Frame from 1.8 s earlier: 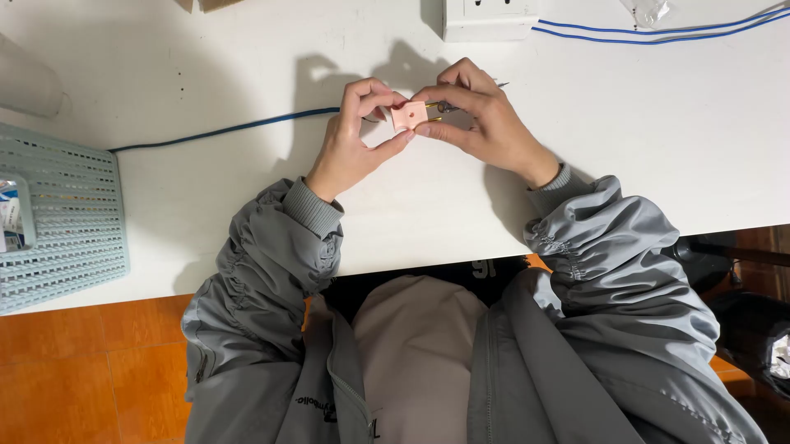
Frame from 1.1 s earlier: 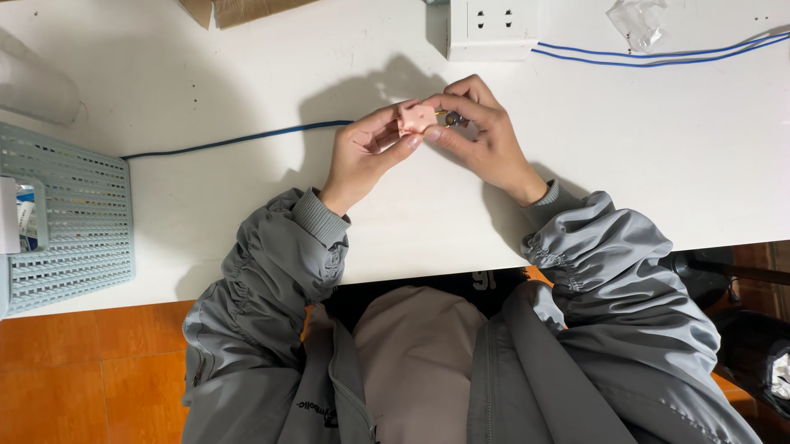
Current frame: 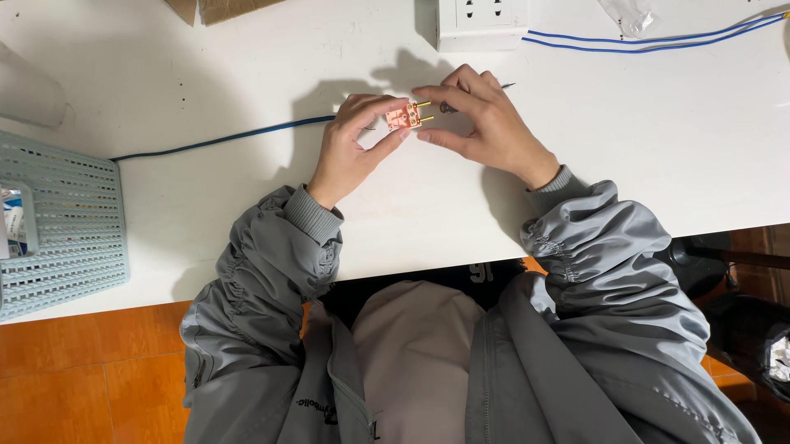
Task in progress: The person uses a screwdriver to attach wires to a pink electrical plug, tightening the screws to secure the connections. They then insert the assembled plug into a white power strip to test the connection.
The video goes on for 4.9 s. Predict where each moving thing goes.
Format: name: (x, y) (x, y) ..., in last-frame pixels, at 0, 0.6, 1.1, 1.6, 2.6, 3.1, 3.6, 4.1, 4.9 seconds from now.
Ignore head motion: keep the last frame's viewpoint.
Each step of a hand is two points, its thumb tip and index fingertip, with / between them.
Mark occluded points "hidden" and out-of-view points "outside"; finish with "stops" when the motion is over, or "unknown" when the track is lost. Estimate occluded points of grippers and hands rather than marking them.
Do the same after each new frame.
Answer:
pink plug body: (404, 117) (406, 148) (415, 140) stops
clear-handled screwdriver: (475, 99) (484, 101) (482, 109) (489, 74) (440, 107) (426, 123) (430, 124) (419, 134) (436, 123)
brass plug prong: (423, 105) (424, 137) (436, 130) (427, 134) hidden hidden hidden hidden hidden
brass plug prong: (426, 120) (425, 150) (436, 145) (428, 146) (427, 147) (426, 148) hidden hidden hidden
left hand: (406, 130)/(406, 104) (390, 124)/(388, 102) (396, 140)/(395, 119) (421, 152)/(415, 134) (420, 154)/(409, 137) (417, 152)/(406, 142) (417, 147)/(407, 137) (416, 155)/(412, 140) (423, 150)/(411, 144)
right hand: (420, 138)/(414, 93) (419, 162)/(414, 137) (431, 157)/(426, 129) (465, 89)/(476, 49) (435, 114)/(443, 86) (410, 131)/(411, 108) (415, 130)/(414, 115) (417, 128)/(399, 118) (432, 125)/(421, 99)

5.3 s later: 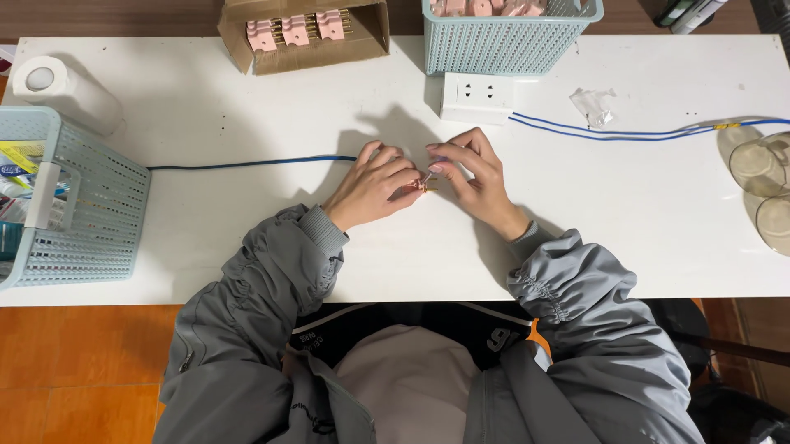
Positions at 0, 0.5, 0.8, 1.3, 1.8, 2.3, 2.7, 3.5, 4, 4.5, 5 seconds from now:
clear-handled screwdriver: (434, 168) (426, 170) (436, 169) (437, 164) (479, 135) (479, 148) (477, 148) (466, 135) (438, 157) (437, 157) (431, 163)
left hand: (420, 191)/(416, 179) (418, 198)/(403, 175) (421, 213)/(416, 188) (422, 203)/(414, 187) (410, 177)/(411, 153) (384, 154)/(380, 154) (401, 163)/(392, 160) (416, 203)/(412, 173) (424, 197)/(411, 183) stops
right hand: (436, 164)/(431, 148) (430, 170)/(420, 144) (438, 166)/(431, 139) (430, 173)/(427, 139) (469, 141)/(475, 111) (450, 156)/(451, 143) (446, 158)/(448, 142) (457, 142)/(450, 122) (437, 160)/(441, 139) (437, 162)/(438, 137) (434, 168)/(430, 142)

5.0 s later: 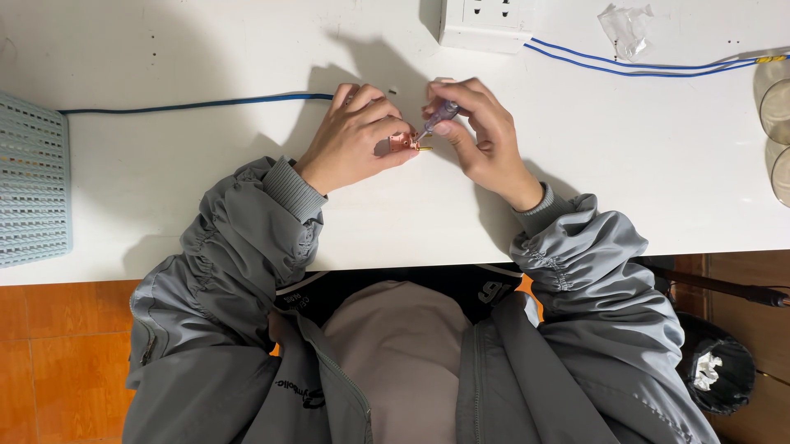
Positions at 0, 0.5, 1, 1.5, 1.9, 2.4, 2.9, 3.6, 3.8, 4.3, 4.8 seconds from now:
clear-handled screwdriver: (437, 120) (443, 121) (516, 54) (467, 68) (461, 68) stops
left hand: (418, 149)/(405, 137) (420, 149)/(404, 137) (421, 109)/(416, 99) (345, 100)/(337, 98) (339, 106)/(324, 106) (344, 112)/(334, 115) (413, 173)/(417, 131) (404, 161)/(403, 130) stops
right hand: (439, 124)/(435, 89) (436, 130)/(436, 89) (511, 52)/(526, 44) (493, 91)/(477, 64) (478, 84)/(475, 56) (464, 87)/(478, 59) (465, 92)/(483, 62) (413, 143)/(424, 133) (417, 141)/(424, 135) (416, 144)/(422, 135) (416, 144)/(411, 129)

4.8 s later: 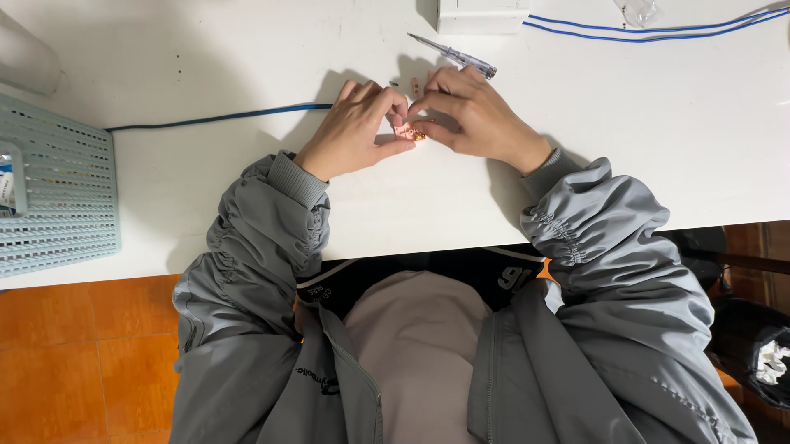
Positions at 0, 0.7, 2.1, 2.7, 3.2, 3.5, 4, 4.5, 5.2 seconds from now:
brass plug prong: (415, 123) (430, 114) (413, 114) (420, 102) (420, 101) (417, 106) (412, 110) (411, 116) (412, 120)
left hand: (411, 146)/(399, 120) (356, 101)/(342, 101) (397, 118)/(398, 116) (397, 136)/(373, 109) (384, 107)/(372, 117) (387, 110)/(372, 118) (392, 114)/(381, 120) (394, 119)/(385, 126) (390, 133)/(390, 120)
right hand: (416, 129)/(410, 115) (430, 125)/(434, 112) (420, 120)/(419, 111) (415, 109)/(414, 98) (412, 111)/(414, 100) (411, 114)/(412, 103) (407, 116)/(407, 107) (407, 122)/(407, 112) (412, 124)/(409, 118)

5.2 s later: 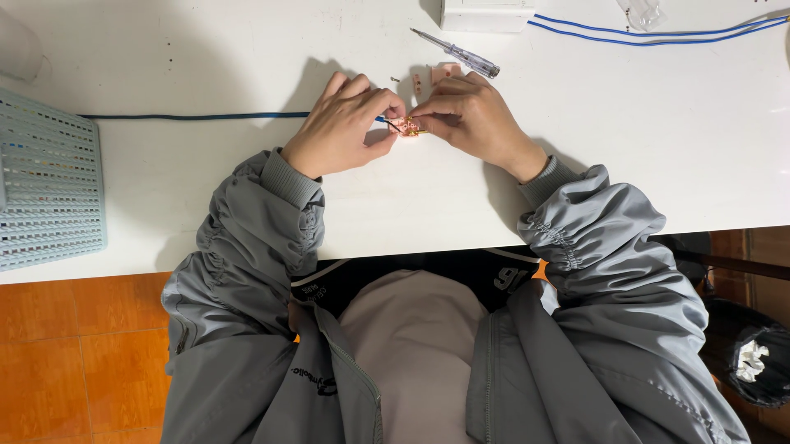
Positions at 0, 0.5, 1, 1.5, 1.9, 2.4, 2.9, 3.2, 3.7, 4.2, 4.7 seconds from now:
clear-handled screwdriver: (457, 51) (457, 51) (457, 51) (457, 51) (457, 51) (457, 51) (458, 50) (461, 39) (440, 76) (428, 85) (418, 90)
left hand: (392, 130)/(392, 118) (392, 131)/(398, 114) (396, 129)/(411, 113) (393, 129)/(415, 104) (392, 129)/(412, 112) (394, 129)/(409, 111) (391, 130)/(400, 113) (391, 129)/(397, 110) (390, 132)/(393, 107) (389, 133)/(388, 108) (393, 133)/(385, 108)
right hand: (414, 122)/(411, 116) (426, 119)/(419, 112) (426, 119)/(421, 118) (426, 122)/(421, 118) (426, 121)/(422, 118) (427, 124)/(420, 120) (473, 66)/(481, 42) (484, 57)/(489, 42) (451, 72)/(451, 33) (440, 80)/(434, 51) (430, 89)/(411, 63)

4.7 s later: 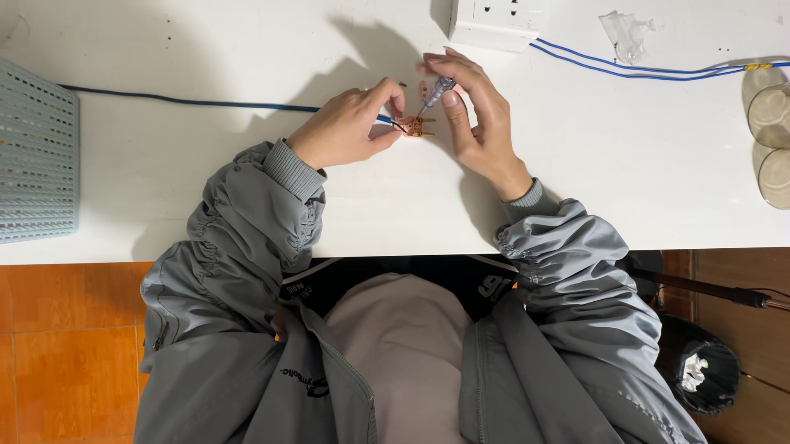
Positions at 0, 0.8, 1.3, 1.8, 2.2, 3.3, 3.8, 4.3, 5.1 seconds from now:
clear-handled screwdriver: (434, 95) (442, 93) (441, 98) (442, 96) (445, 94) (494, 65) stops
dark blue two-core cable: (230, 104) (239, 106) (240, 106) stops
left hand: (398, 135)/(393, 110) (397, 134)/(395, 113) (399, 136)/(395, 113) (397, 136)/(394, 112) (398, 136)/(393, 113) (408, 132)/(406, 132) (407, 133)/(403, 130) (405, 134)/(402, 130) (421, 124)/(415, 134)
right hand: (450, 94)/(432, 68) (431, 98)/(436, 71) (444, 103)/(431, 66) (428, 105)/(435, 76) (432, 100)/(443, 74) (449, 128)/(448, 108) (428, 138)/(434, 130) (428, 137)/(437, 134) (430, 130)/(428, 120)

